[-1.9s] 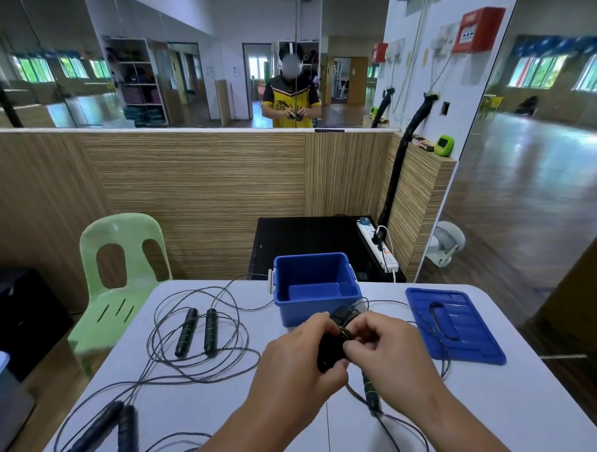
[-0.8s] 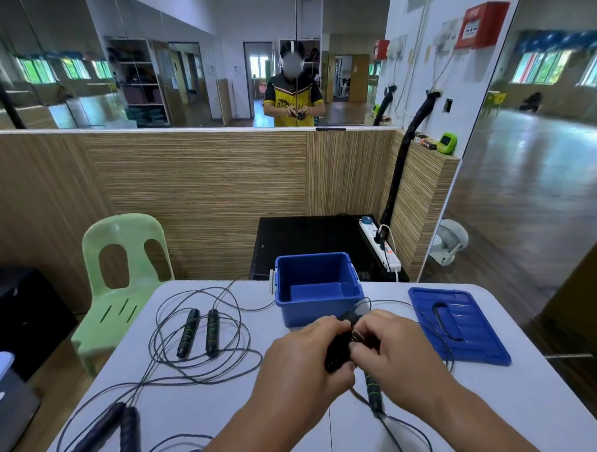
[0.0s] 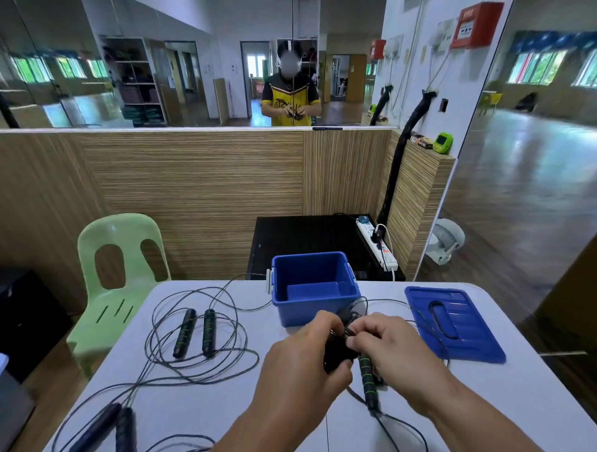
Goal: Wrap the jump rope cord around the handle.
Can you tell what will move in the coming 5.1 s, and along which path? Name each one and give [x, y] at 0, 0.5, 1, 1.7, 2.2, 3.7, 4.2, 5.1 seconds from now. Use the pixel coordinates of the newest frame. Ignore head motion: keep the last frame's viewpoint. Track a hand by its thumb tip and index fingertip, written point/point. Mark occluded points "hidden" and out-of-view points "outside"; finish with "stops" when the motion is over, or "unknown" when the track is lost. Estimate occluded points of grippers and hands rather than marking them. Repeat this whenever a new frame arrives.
black jump rope: [338, 348] [345, 339] [341, 345] [335, 344] [328, 349] [332, 336] [322, 338] [362, 343]
left hand: [352, 357]/[342, 332] [357, 364]/[355, 330] [342, 343]/[337, 342] [331, 338]/[330, 340] [344, 355]/[345, 333] [345, 342]/[342, 320] [335, 341]/[324, 315] [362, 347]/[360, 322]
right hand: [350, 339]/[346, 350] [356, 331]/[347, 346] [356, 344]/[341, 343] [340, 350]/[325, 332] [342, 345]/[354, 356] [354, 329]/[355, 341] [341, 354]/[349, 331] [372, 347]/[361, 334]

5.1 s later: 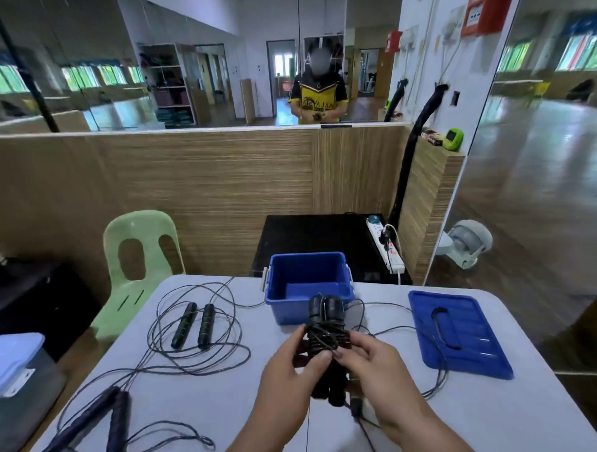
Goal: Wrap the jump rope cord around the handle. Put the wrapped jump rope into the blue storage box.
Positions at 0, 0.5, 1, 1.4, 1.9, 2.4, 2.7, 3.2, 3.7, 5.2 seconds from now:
black jump rope: [326, 347] [320, 331] [300, 305] [307, 296] [302, 292] [296, 286] [294, 294] [290, 301] [290, 301] [294, 293]
left hand: [326, 351]/[325, 325] [289, 323]/[299, 321] [261, 294]/[265, 300] [268, 288]/[264, 304] [268, 299]/[268, 311] [268, 307]/[272, 313] [269, 307]/[271, 313] [268, 305]/[270, 313] [268, 304]/[271, 310] [270, 290]/[269, 304]
right hand: [337, 352]/[328, 338] [328, 338]/[324, 325] [306, 310]/[304, 302] [312, 301]/[310, 292] [308, 298]/[303, 292] [298, 286]/[298, 286] [290, 290]/[299, 290] [290, 302]/[297, 297] [294, 303]/[298, 296] [322, 298]/[321, 299]

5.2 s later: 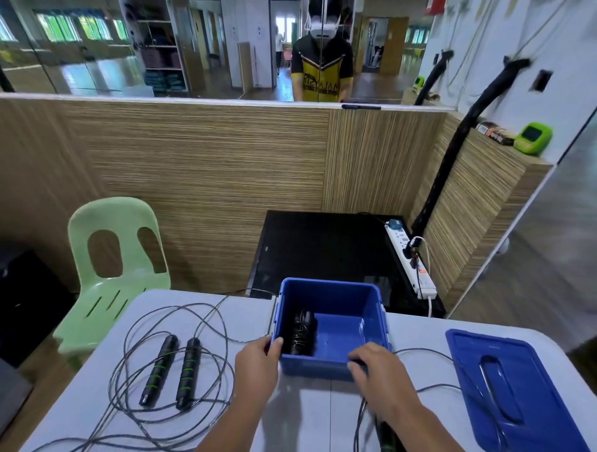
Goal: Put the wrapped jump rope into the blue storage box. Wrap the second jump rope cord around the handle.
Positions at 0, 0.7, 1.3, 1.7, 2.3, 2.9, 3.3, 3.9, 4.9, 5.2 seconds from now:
jump rope with green-striped black handles: [388, 436] [388, 436] [385, 432] [381, 446] outside outside outside [391, 447] [473, 427] [485, 412]
left hand: [277, 338]/[275, 362] [336, 407]/[328, 382] outside outside outside outside outside outside outside outside
right hand: [350, 359]/[346, 357] [406, 417]/[402, 411] outside outside outside outside outside outside outside outside

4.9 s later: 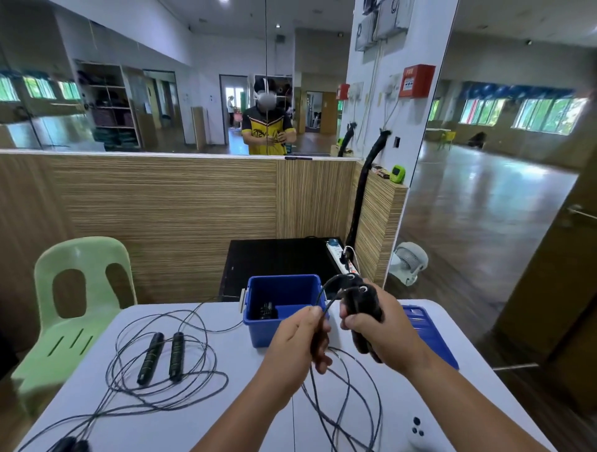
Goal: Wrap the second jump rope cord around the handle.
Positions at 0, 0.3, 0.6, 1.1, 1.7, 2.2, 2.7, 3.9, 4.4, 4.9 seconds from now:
jump rope with green-striped black handles: [362, 315] [364, 302] [365, 304] [372, 304] [360, 330] [358, 355] [363, 348] [357, 322] [352, 341] [344, 357]
left hand: [315, 308]/[330, 332] [313, 305]/[329, 338] [324, 320]/[323, 346] [325, 332]/[333, 357] [323, 348]/[315, 357] [331, 305]/[321, 328] [334, 308]/[334, 330] [333, 357]/[337, 374] [312, 335]/[303, 336] [325, 337]/[305, 349]
right hand: [347, 321]/[344, 309] [359, 290]/[345, 281] [365, 284]/[347, 272] [388, 273]/[370, 263] [370, 285]/[357, 288] [357, 317]/[348, 328] [361, 315]/[351, 323] [377, 283]/[359, 286] [364, 298]/[348, 307] [339, 322]/[330, 334]

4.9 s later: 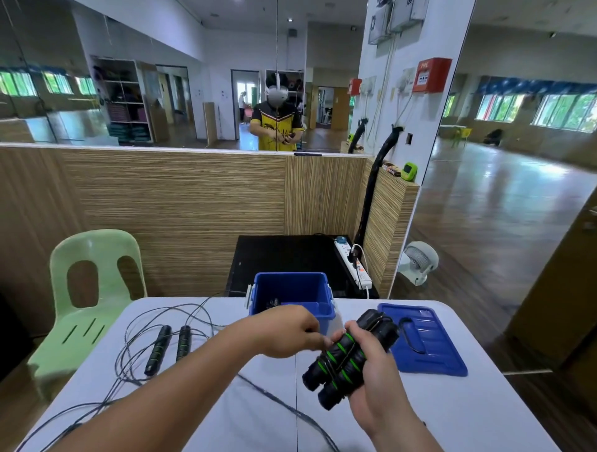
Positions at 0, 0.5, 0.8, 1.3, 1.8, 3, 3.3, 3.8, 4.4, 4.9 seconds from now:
jump rope with green-striped black handles: [349, 359] [356, 351] [361, 336] [357, 328] [347, 326] [331, 325] [332, 328] [334, 325] [337, 358] [314, 342]
left hand: [329, 337]/[309, 348] [323, 324]/[316, 340] [337, 319]/[338, 333] [348, 337]/[338, 334] [333, 335]/[320, 308] [293, 292]/[301, 305] [289, 293]/[300, 306] [286, 292]/[299, 311] [295, 311]/[296, 338] [278, 304]/[285, 324]
right hand: [344, 323]/[335, 335] [353, 320]/[342, 331] [361, 308]/[352, 312] [375, 301]/[356, 304] [372, 303]/[342, 297] [310, 361]/[307, 395] [307, 356]/[312, 395] [305, 350]/[317, 383] [314, 326]/[340, 317] [315, 307]/[314, 324]

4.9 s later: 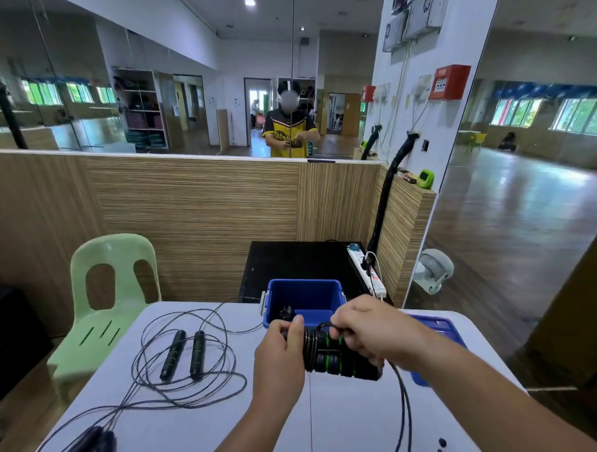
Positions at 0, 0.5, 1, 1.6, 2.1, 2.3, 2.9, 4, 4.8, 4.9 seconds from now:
jump rope with green-striped black handles: [334, 354] [327, 330] [330, 325] [332, 356] [307, 334] [318, 329] [322, 327] [327, 354] [324, 342] [322, 340]
left hand: [296, 314]/[303, 335] [286, 299]/[295, 315] [284, 294]/[295, 313] [297, 312]/[300, 330] [278, 301]/[286, 319] [277, 298]/[286, 315] [277, 297]/[289, 317] [293, 312]/[297, 327] [289, 302]/[293, 319] [287, 301]/[292, 318]
right hand: [336, 319]/[335, 336] [316, 364]/[308, 389] [313, 357]/[327, 389] [329, 315]/[354, 315] [321, 339]/[312, 356] [311, 352]/[302, 371] [306, 370]/[307, 399] [341, 308]/[345, 330] [346, 294]/[334, 306] [342, 297]/[332, 308]

